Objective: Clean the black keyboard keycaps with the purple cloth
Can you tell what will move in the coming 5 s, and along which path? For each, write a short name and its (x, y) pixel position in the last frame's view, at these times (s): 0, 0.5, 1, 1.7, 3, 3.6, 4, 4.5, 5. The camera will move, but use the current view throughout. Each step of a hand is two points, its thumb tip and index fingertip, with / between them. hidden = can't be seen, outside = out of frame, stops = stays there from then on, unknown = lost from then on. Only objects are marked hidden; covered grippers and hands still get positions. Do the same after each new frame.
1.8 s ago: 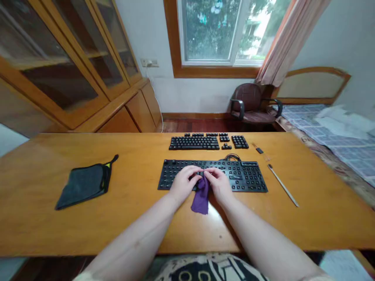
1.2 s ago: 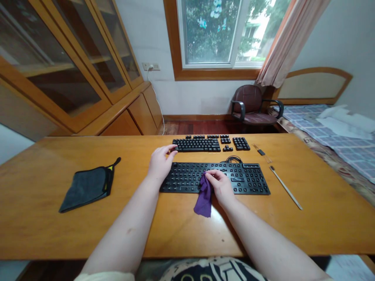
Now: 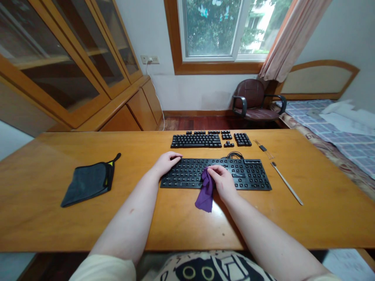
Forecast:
black keycap: (187, 133) (187, 133) (187, 133) (187, 133) (187, 133) (186, 132) (187, 131) (187, 132) (185, 125)
left hand: (180, 158)/(183, 157) (180, 158)/(183, 158) (180, 158)/(183, 157) (181, 161)/(183, 159) (179, 139)/(180, 139) (186, 130)/(186, 131) (188, 131)/(187, 133) (188, 132)/(187, 133) (184, 123)/(184, 124)

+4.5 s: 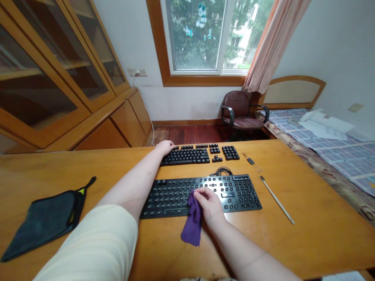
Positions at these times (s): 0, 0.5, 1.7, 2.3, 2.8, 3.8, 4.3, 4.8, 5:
purple cloth: (193, 222) (193, 222) (203, 189) (196, 204) (194, 198) (195, 200) (196, 198) (196, 197) (198, 196)
black keycap: (174, 147) (171, 141) (185, 188) (191, 193) stops
left hand: (176, 147)/(174, 148) (170, 140)/(171, 140) (184, 185)/(185, 184) (192, 191)/(191, 191) (195, 197)/(192, 193) (194, 196)/(194, 192) (194, 195)/(195, 186) (192, 193)/(191, 190) (196, 197)/(191, 191)
right hand: (194, 193)/(196, 193) (194, 193)/(194, 194) (206, 186)/(210, 186) (199, 194)/(197, 192) (197, 198)/(194, 190) (199, 198)/(194, 191) (199, 196)/(195, 190) stops

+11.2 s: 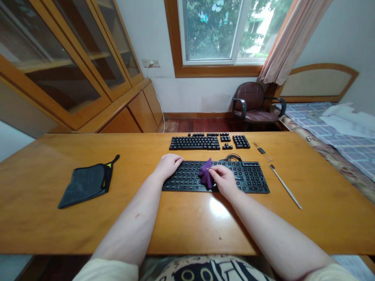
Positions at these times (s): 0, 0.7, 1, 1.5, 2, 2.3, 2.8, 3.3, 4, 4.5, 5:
left hand: (183, 160)/(184, 161) (186, 164)/(185, 161) (186, 165)/(185, 162) (183, 164)/(186, 160) (183, 161)/(185, 158) (182, 161)/(184, 158) (183, 160)/(185, 160) (183, 162)/(185, 161) (183, 162)/(185, 161) (183, 163)/(186, 162) (182, 148)/(183, 147)

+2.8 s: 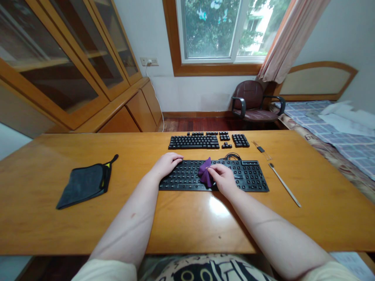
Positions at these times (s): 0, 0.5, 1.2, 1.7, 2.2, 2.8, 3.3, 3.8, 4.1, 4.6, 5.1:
black keycap: (188, 133) (188, 133) (188, 133) (188, 133) (188, 133) (189, 132) (189, 128) (201, 165) (206, 167) stops
left hand: (182, 159)/(184, 159) (182, 161)/(184, 160) (182, 161)/(184, 160) (182, 162)/(185, 161) (181, 147)/(182, 146) (189, 133)/(190, 134) (189, 128)/(189, 127) (201, 168)/(199, 164) (206, 168)/(204, 165) (205, 171)/(204, 166) (206, 172)/(205, 167)
right hand: (209, 169)/(206, 172) (209, 169)/(206, 171) (209, 169)/(206, 172) (208, 169)/(206, 172) (208, 169)/(206, 173) (207, 170)/(205, 173) (207, 170)/(204, 174) (211, 166)/(208, 168) (210, 168)/(206, 167) (208, 170)/(205, 164) (209, 170)/(207, 170)

